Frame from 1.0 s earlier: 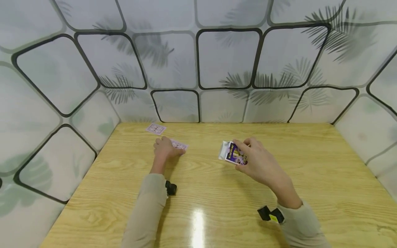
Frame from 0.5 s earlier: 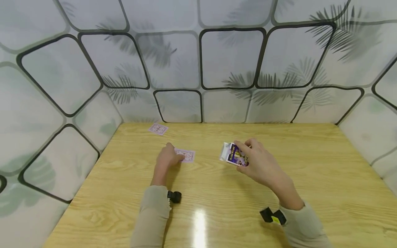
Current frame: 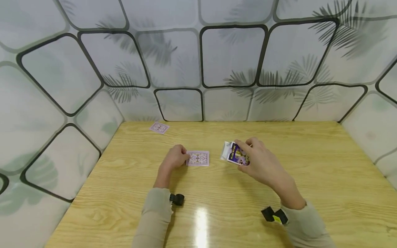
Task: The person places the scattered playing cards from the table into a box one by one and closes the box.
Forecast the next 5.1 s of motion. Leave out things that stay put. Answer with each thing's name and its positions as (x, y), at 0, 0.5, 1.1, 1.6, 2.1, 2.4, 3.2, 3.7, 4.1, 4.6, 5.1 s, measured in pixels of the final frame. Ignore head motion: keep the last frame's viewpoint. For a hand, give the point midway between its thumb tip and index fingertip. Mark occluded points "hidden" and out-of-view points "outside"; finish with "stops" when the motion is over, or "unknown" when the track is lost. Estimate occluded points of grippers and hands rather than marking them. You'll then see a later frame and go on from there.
pink-backed playing card: (198, 158) (200, 147) (211, 140) (217, 148) (217, 148) (217, 148) (222, 151) (223, 153) (223, 150) (225, 147) (225, 146)
left hand: (187, 156) (189, 144) (198, 137) (205, 140) (205, 140) (208, 139) (216, 142) (218, 146) (218, 146) (223, 147) (222, 147)

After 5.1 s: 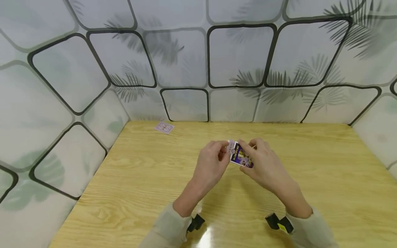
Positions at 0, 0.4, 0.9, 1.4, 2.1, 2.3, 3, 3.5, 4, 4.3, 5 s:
pink-backed playing card: (164, 127) (164, 127) (164, 127) (164, 127) (164, 127) (164, 129) (172, 139) (179, 148) (190, 157) (201, 158) (222, 146)
left hand: (229, 148) (232, 151) (233, 152) (235, 156) (174, 131) (169, 135) (173, 142) (177, 147) (185, 153) (193, 156) (208, 143)

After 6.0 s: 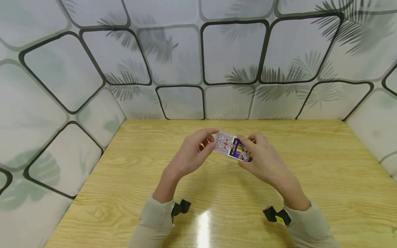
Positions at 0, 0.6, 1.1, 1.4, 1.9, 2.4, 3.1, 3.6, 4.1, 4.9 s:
purple playing card box: (242, 150) (241, 150) (241, 149) (241, 150) (241, 151) (243, 141) (233, 150) (234, 151) (231, 153) (230, 152)
left hand: (217, 138) (220, 138) (223, 139) (225, 142) (232, 150) (233, 142) (223, 135) (225, 137) (215, 134) (217, 134)
right hand: (238, 149) (237, 149) (237, 148) (236, 149) (237, 149) (240, 140) (235, 138) (237, 139) (233, 141) (234, 138)

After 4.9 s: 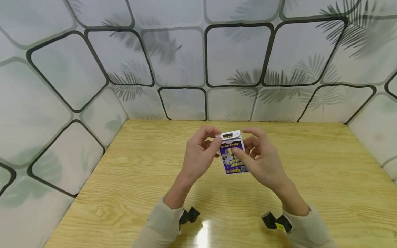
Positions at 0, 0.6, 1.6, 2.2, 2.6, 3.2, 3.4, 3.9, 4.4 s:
purple playing card box: (234, 155) (234, 156) (234, 154) (235, 154) (236, 153) (240, 150) (238, 151) (233, 151) (230, 146)
left hand: (221, 136) (221, 137) (224, 140) (226, 141) (229, 141) (232, 150) (230, 151) (227, 151) (226, 145)
right hand: (238, 141) (238, 142) (238, 142) (237, 143) (239, 141) (244, 137) (240, 142) (237, 150) (233, 145)

